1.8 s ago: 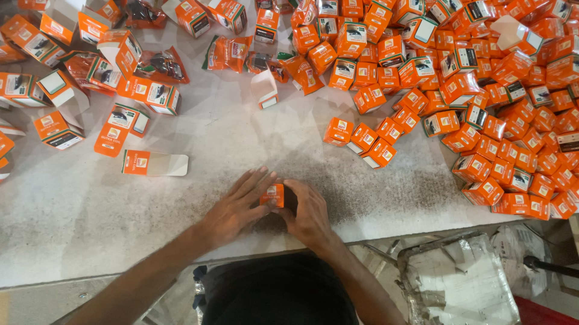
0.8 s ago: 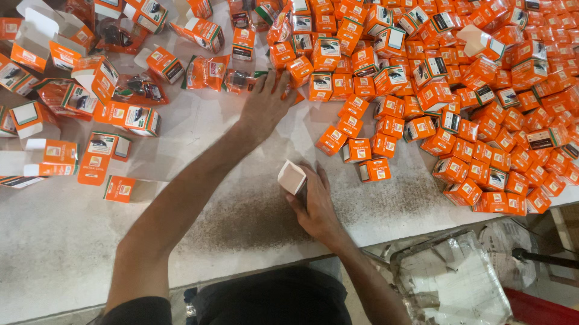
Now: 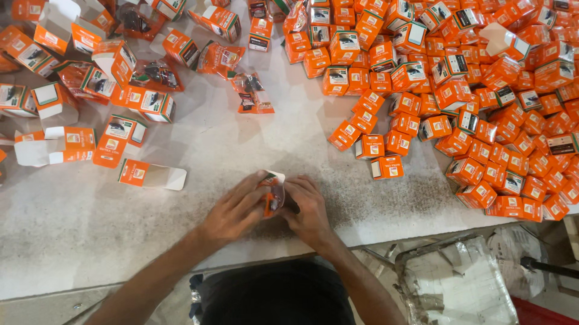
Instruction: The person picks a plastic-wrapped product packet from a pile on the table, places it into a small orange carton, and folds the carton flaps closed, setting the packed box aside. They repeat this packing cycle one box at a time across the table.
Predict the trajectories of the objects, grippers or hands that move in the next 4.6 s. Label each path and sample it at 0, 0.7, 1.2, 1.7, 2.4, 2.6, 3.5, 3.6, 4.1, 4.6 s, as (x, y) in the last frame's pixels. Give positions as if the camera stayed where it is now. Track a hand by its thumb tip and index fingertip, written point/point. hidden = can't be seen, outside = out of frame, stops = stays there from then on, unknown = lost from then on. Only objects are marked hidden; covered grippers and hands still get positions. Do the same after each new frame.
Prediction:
small orange carton: (279, 190) (273, 195) (268, 193) (270, 195) (274, 200) (273, 200) (338, 158) stops
small orange carton: (149, 175) (149, 175) (149, 175) (149, 175) (149, 175) (149, 175) (275, 175) (297, 170) (286, 192) (286, 193)
orange plastic-wrapped packet: (252, 93) (252, 93) (252, 93) (252, 93) (252, 93) (252, 93) (252, 93) (252, 93) (262, 128) (282, 216)
left hand: (261, 207)/(258, 204) (263, 194)/(252, 168) (254, 199)/(269, 186) (262, 194)/(267, 181) (265, 215)/(271, 199) (250, 231)/(260, 211) (259, 210)/(260, 169) (265, 194)/(278, 160) (254, 137)/(265, 125) (275, 207)/(280, 196)
right hand: (279, 209)/(280, 183) (277, 210)/(282, 181) (273, 210)/(272, 186) (271, 211)/(275, 197) (274, 210)/(284, 197) (274, 210)/(279, 198) (265, 203)/(283, 165) (289, 192)/(302, 164) (285, 206)/(293, 178) (285, 207)/(287, 184)

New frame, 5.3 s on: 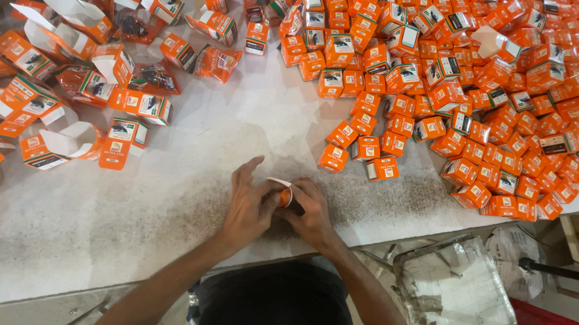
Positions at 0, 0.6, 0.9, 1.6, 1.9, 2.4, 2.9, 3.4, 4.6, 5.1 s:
small orange carton: (283, 194) (275, 192) (274, 195) (280, 197) (280, 200) (317, 146) (320, 142) stops
small orange carton: (124, 140) (124, 140) (124, 140) (124, 140) (124, 140) (122, 136) (277, 179) (280, 188) (277, 190) (273, 187)
orange plastic-wrapped packet: (217, 63) (217, 63) (217, 63) (217, 63) (217, 63) (217, 63) (217, 63) (248, 121) (273, 188) (269, 189)
left hand: (276, 198)/(282, 187) (272, 187)/(268, 184) (266, 189)/(275, 188) (274, 209)/(274, 202) (271, 221)/(267, 213) (137, 145)/(105, 118) (248, 137)/(247, 131) (241, 124)/(247, 110) (270, 187)/(263, 170) (257, 190)/(274, 179)
right hand: (278, 211)/(282, 185) (282, 207)/(284, 184) (284, 208)/(281, 185) (283, 210)/(297, 193) (283, 211)/(293, 186) (317, 158)/(328, 128) (277, 194)/(283, 165) (277, 204)/(286, 174) (277, 205)/(288, 177) (275, 203)/(276, 180)

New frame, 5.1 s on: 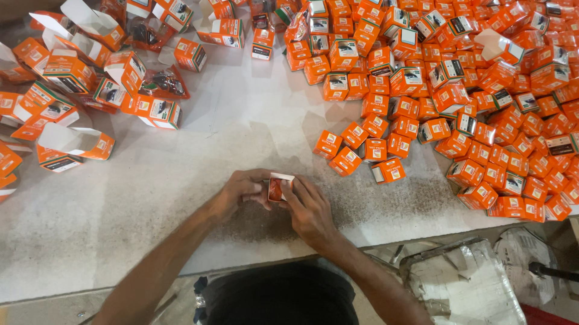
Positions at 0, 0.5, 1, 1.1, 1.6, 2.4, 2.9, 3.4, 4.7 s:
small orange carton: (280, 188) (281, 193) (282, 193) (280, 190) (313, 145) stops
small orange carton: (153, 109) (153, 109) (153, 109) (153, 109) (178, 118) (270, 179) (279, 173) (266, 165) (270, 168)
orange plastic-wrapped packet: (166, 83) (166, 83) (166, 83) (166, 83) (166, 83) (222, 137) (272, 178) (266, 167) hidden
left hand: (265, 190)/(281, 180) (271, 205)/(285, 190) (275, 215)/(275, 200) (270, 216)/(274, 203) (181, 132)/(182, 111) (218, 142)/(218, 128) (260, 190)/(263, 173) (264, 165)/(251, 144) (265, 182)/(263, 169)
right hand: (282, 203)/(284, 180) (287, 203)/(296, 188) (286, 203)/(294, 183) (283, 207)/(288, 179) (265, 182)/(273, 146) (268, 194)/(271, 165) (273, 188)/(272, 164) (269, 184)/(272, 161) (270, 183)/(283, 161)

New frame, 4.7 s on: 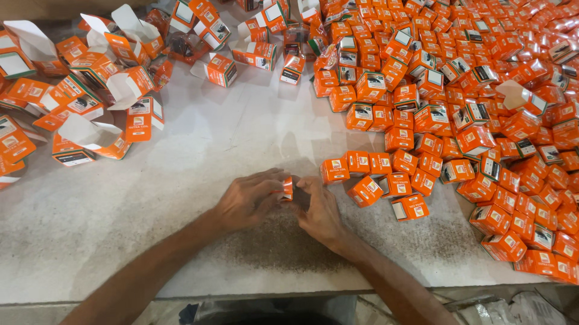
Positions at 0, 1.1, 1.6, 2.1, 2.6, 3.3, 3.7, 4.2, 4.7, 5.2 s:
small orange carton: (288, 189) (355, 129) stops
small orange carton: (219, 70) (247, 78) (300, 162) (294, 174) (295, 180) (287, 174) (288, 179) (286, 180) (290, 184) (293, 185)
orange plastic-wrapped packet: (186, 47) (186, 47) (182, 42) (262, 129) (291, 183) (284, 176) (289, 180) hidden hidden hidden
left hand: (283, 201)/(283, 186) (261, 85)/(247, 66) (198, 57)/(200, 23) (261, 142)/(258, 128) (286, 198)/(292, 173) (287, 176)/(286, 162) (289, 170)/(290, 174) (281, 174)/(282, 171) (289, 199)/(295, 178) (287, 203)/(292, 189)
right hand: (286, 204)/(302, 183) (309, 162)/(331, 129) (292, 175)/(307, 142) (295, 191)/(299, 163) (296, 195)/(295, 169) (285, 196)/(294, 166) (287, 196)/(294, 172) (293, 200)/(294, 172) (295, 200)/(298, 178) (289, 198)/(310, 172)

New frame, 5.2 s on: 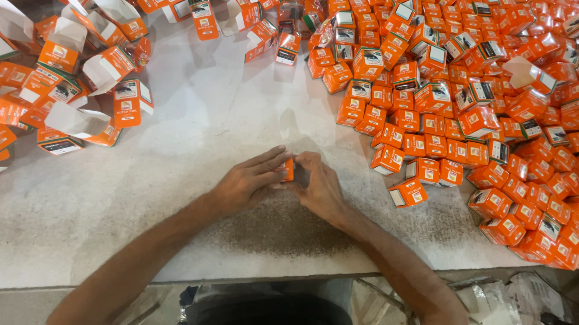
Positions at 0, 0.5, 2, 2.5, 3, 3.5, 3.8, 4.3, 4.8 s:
small orange carton: (287, 170) (338, 131) (345, 136) stops
small orange carton: (85, 125) (85, 125) (274, 159) (276, 159) (275, 165) (271, 163) (272, 165) (268, 165) (272, 172)
orange plastic-wrapped packet: hidden hidden (244, 63) (276, 161) (275, 173) (270, 167) (273, 169) (268, 168) hidden
left hand: (279, 188)/(283, 174) (156, 141)/(130, 114) (264, 65)/(243, 34) (268, 186)/(276, 159) (271, 189)/(274, 167) (267, 170)/(254, 132) (271, 164)/(263, 150) (260, 157)/(266, 142) (271, 187)/(276, 161)
right hand: (282, 184)/(303, 156) (312, 153)/(335, 120) (286, 178)/(289, 144) (288, 187)/(289, 159) (286, 189)/(286, 159) (286, 188)/(290, 150) (286, 188)/(286, 156) (283, 189)/(275, 158) (285, 189)/(288, 165)

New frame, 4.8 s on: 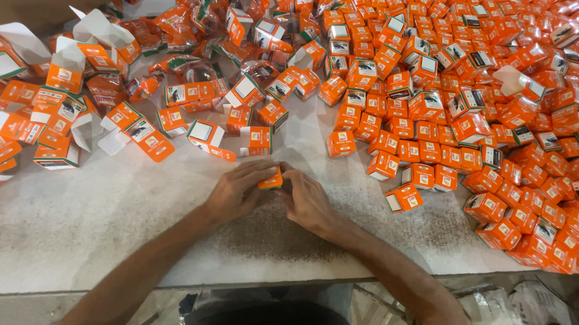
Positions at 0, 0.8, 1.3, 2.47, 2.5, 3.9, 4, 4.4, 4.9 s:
small orange carton: (271, 178) (277, 180) (339, 137) stops
small orange carton: (208, 137) (208, 137) (201, 137) (282, 187) (282, 185) (266, 178) (267, 180) (269, 186) (271, 184)
left hand: (269, 193)/(273, 167) (263, 200)/(270, 188) (207, 150)/(200, 125) (266, 199)/(259, 188) (266, 196)/(261, 187) (260, 178)/(270, 170) (263, 178)/(272, 171) (265, 205)/(269, 182) (269, 212)/(267, 195)
right hand: (283, 195)/(285, 171) (280, 199)/(280, 154) (284, 185)/(293, 150) (279, 202)/(280, 172) (279, 202)/(280, 172) (283, 200)/(272, 175) (280, 198)/(272, 175) (283, 201)/(291, 181) (279, 200)/(286, 171)

